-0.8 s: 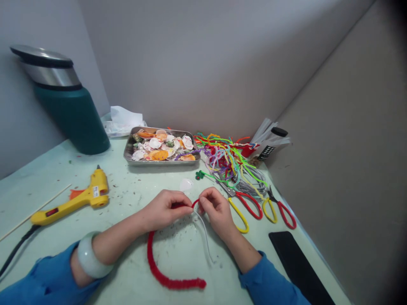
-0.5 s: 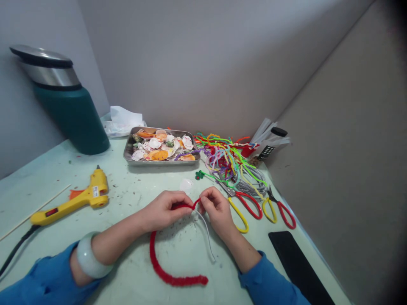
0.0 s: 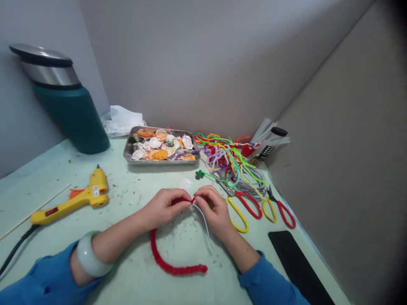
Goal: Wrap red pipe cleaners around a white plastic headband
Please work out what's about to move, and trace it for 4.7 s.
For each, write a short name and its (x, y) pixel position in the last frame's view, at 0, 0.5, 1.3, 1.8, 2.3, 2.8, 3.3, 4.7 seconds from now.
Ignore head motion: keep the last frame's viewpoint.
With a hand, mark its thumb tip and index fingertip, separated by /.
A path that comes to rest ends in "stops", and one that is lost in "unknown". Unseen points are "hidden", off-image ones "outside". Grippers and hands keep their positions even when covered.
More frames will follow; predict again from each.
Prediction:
red pipe cleaner: (157, 258) (159, 257) (160, 255) (160, 255) (166, 254) (168, 252) (160, 254) (159, 257)
white plastic headband: (204, 220) (205, 217) (204, 210) (204, 207) (205, 207) (206, 207) (203, 216) (191, 208)
left hand: (190, 203)/(191, 207) (190, 202)/(192, 203) (187, 197)/(189, 202) (187, 195)/(188, 200) (187, 196)/(195, 193) (187, 202)/(197, 193) (185, 202)/(194, 198) (184, 204)/(187, 205)
right hand: (199, 198)/(195, 198) (195, 200)/(195, 204) (192, 204)/(189, 206) (193, 205)/(184, 204) (193, 204)/(184, 200) (193, 203)/(187, 204) (195, 200)/(193, 198) (194, 204)/(193, 205)

